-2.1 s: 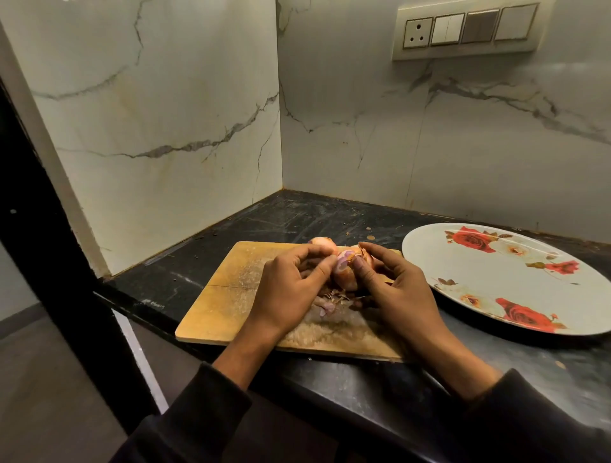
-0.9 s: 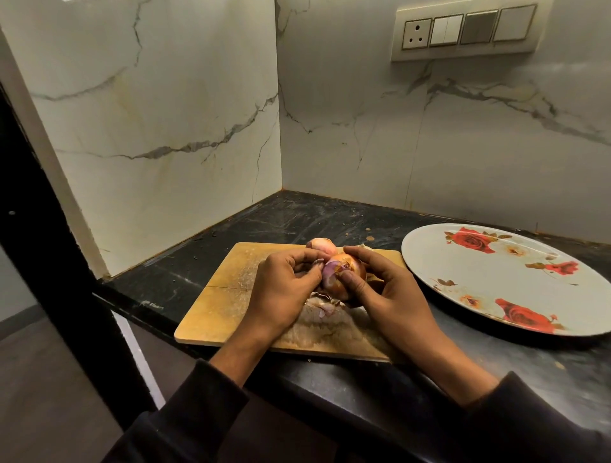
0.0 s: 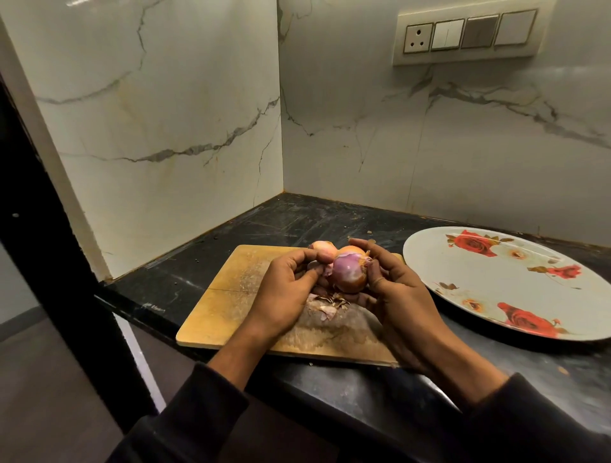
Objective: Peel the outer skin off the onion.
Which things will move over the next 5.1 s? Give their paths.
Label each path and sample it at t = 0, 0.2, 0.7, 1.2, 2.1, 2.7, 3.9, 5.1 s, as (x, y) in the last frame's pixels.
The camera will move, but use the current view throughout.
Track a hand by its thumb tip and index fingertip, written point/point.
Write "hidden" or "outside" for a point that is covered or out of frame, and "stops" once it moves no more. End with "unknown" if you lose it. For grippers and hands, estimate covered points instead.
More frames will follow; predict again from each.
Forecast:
partly peeled red onion: (349, 269) (357, 267) (352, 270) (353, 269) (362, 266) (356, 269) stops
left hand: (318, 267)/(331, 259) (314, 268)/(333, 264) (335, 260)/(339, 274) (336, 266)/(338, 281) (344, 273)/(347, 254) (340, 279)/(336, 265) (338, 280)/(336, 262) (333, 269)/(335, 258)
right hand: (367, 262)/(349, 245) (374, 259)/(354, 246) (372, 257)/(352, 248) (357, 261)/(349, 250) (361, 260)/(355, 245) (356, 267)/(352, 243) (354, 268)/(347, 247) (364, 253)/(340, 263)

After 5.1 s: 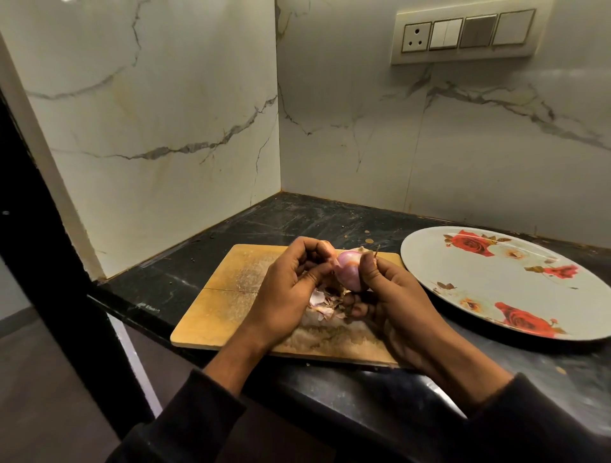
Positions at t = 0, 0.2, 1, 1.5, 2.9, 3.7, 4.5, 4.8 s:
left hand: (330, 268)/(332, 257) (339, 277)/(338, 267) (341, 279)/(340, 255) (328, 270)/(336, 274) (350, 280)/(348, 234) (328, 264)/(327, 250) (334, 266)/(336, 254) (332, 269)/(332, 259)
right hand: (362, 252)/(337, 263) (360, 255)/(337, 261) (373, 243)/(343, 256) (364, 253)/(340, 254) (385, 242)/(347, 264) (366, 253)/(343, 259) (344, 274)/(343, 245) (338, 274)/(332, 255)

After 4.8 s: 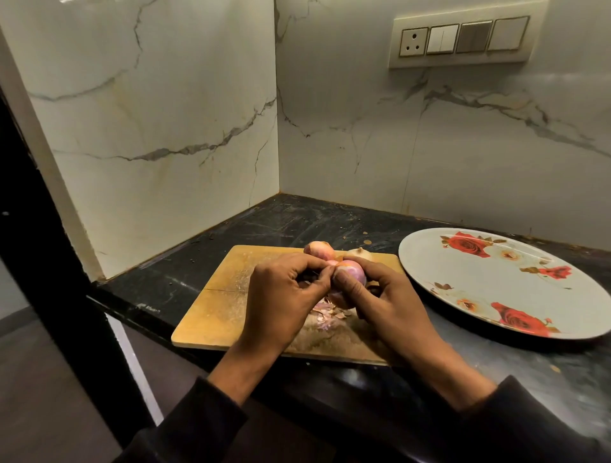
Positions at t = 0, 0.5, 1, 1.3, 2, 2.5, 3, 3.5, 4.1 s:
left hand: (332, 269)/(331, 259) (334, 265)/(338, 246) (331, 262)/(340, 249) (333, 262)/(339, 254) (332, 259)/(339, 256) (328, 253)/(333, 250) (329, 251)/(341, 247) (335, 261)/(342, 253) (324, 256)/(334, 255)
right hand: (338, 274)/(332, 255) (343, 278)/(338, 251) (347, 273)/(339, 259) (347, 274)/(336, 263) (340, 285)/(335, 257) (338, 297)/(340, 253) (343, 296)/(344, 256) (340, 297)/(341, 258) (346, 308)/(342, 263)

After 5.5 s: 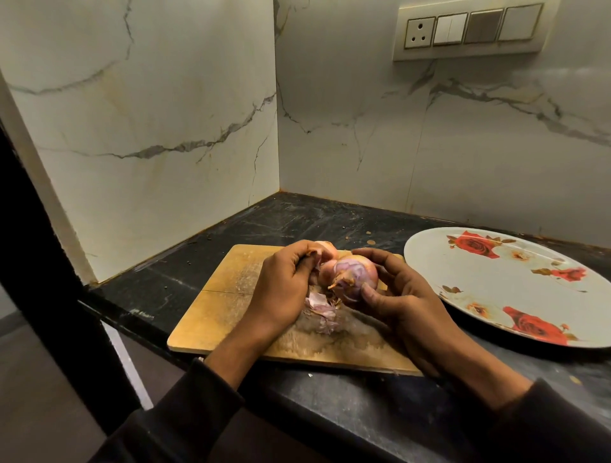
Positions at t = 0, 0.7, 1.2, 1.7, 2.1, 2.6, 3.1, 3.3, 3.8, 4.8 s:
partly peeled red onion: (354, 278) (364, 269) (364, 262) (359, 273) (360, 277) (360, 278) (351, 281) (353, 279) (357, 279) (362, 263)
left hand: (315, 249)/(333, 252) (343, 262)/(343, 252) (347, 274)/(349, 244) (341, 262)/(345, 245) (338, 265)/(344, 244) (338, 269)/(347, 249) (325, 253)/(333, 243) (337, 263)/(341, 250) (340, 268)/(347, 246) (350, 279)/(350, 245)
right hand: (358, 294)/(354, 254) (386, 257)/(365, 248) (361, 276)/(365, 242) (348, 294)/(354, 245) (346, 300)/(356, 257) (345, 304)/(357, 257) (343, 310)/(352, 260) (344, 307)/(353, 258) (346, 305)/(357, 258) (360, 277)/(370, 246)

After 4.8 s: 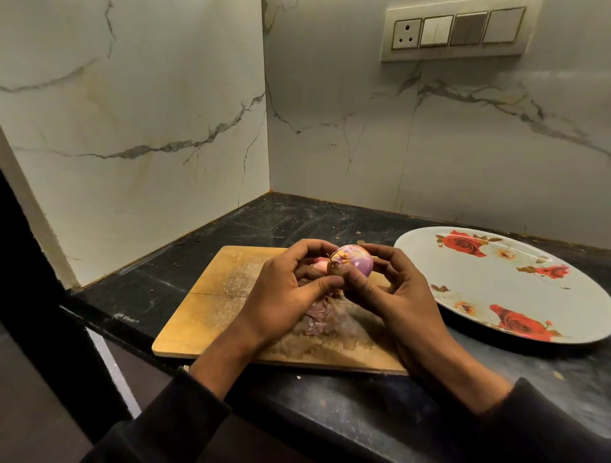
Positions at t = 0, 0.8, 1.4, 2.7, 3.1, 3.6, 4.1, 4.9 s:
partly peeled red onion: (350, 263) (336, 261) (341, 269) (332, 260) (335, 264) (340, 269) (343, 276) (340, 270)
left hand: (339, 280)/(338, 246) (331, 265)/(335, 234) (332, 267)/(343, 247) (338, 286)/(334, 234) (340, 292)/(338, 235) (337, 294)/(347, 241) (338, 300)/(350, 248) (336, 276)/(342, 246)
right hand: (348, 277)/(358, 246) (341, 286)/(356, 260) (344, 280)/(357, 264) (357, 271)/(353, 262) (344, 281)/(356, 255) (344, 290)/(357, 271) (353, 284)/(355, 280) (346, 288)/(357, 266)

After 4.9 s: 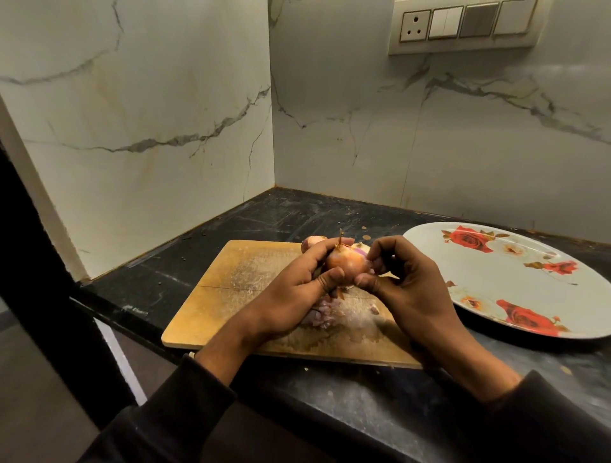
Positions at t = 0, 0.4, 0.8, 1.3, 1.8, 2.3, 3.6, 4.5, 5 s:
partly peeled red onion: (347, 263) (347, 264) (344, 263) (339, 257) (340, 256) (335, 256) (358, 263) (355, 274) (355, 273)
left hand: (343, 269)/(349, 240) (343, 269)/(347, 238) (342, 266)/(344, 239) (331, 248)/(346, 242) (328, 246)/(347, 245) (340, 251)/(342, 242) (334, 260)/(340, 235) (330, 264)/(340, 239) (331, 264)/(343, 237)
right hand: (353, 281)/(365, 259) (357, 277)/(365, 266) (356, 276)/(363, 261) (354, 276)/(357, 274) (345, 280)/(352, 274) (341, 273)/(331, 284) (341, 283)/(359, 248) (331, 296)/(357, 255) (331, 296)/(358, 257)

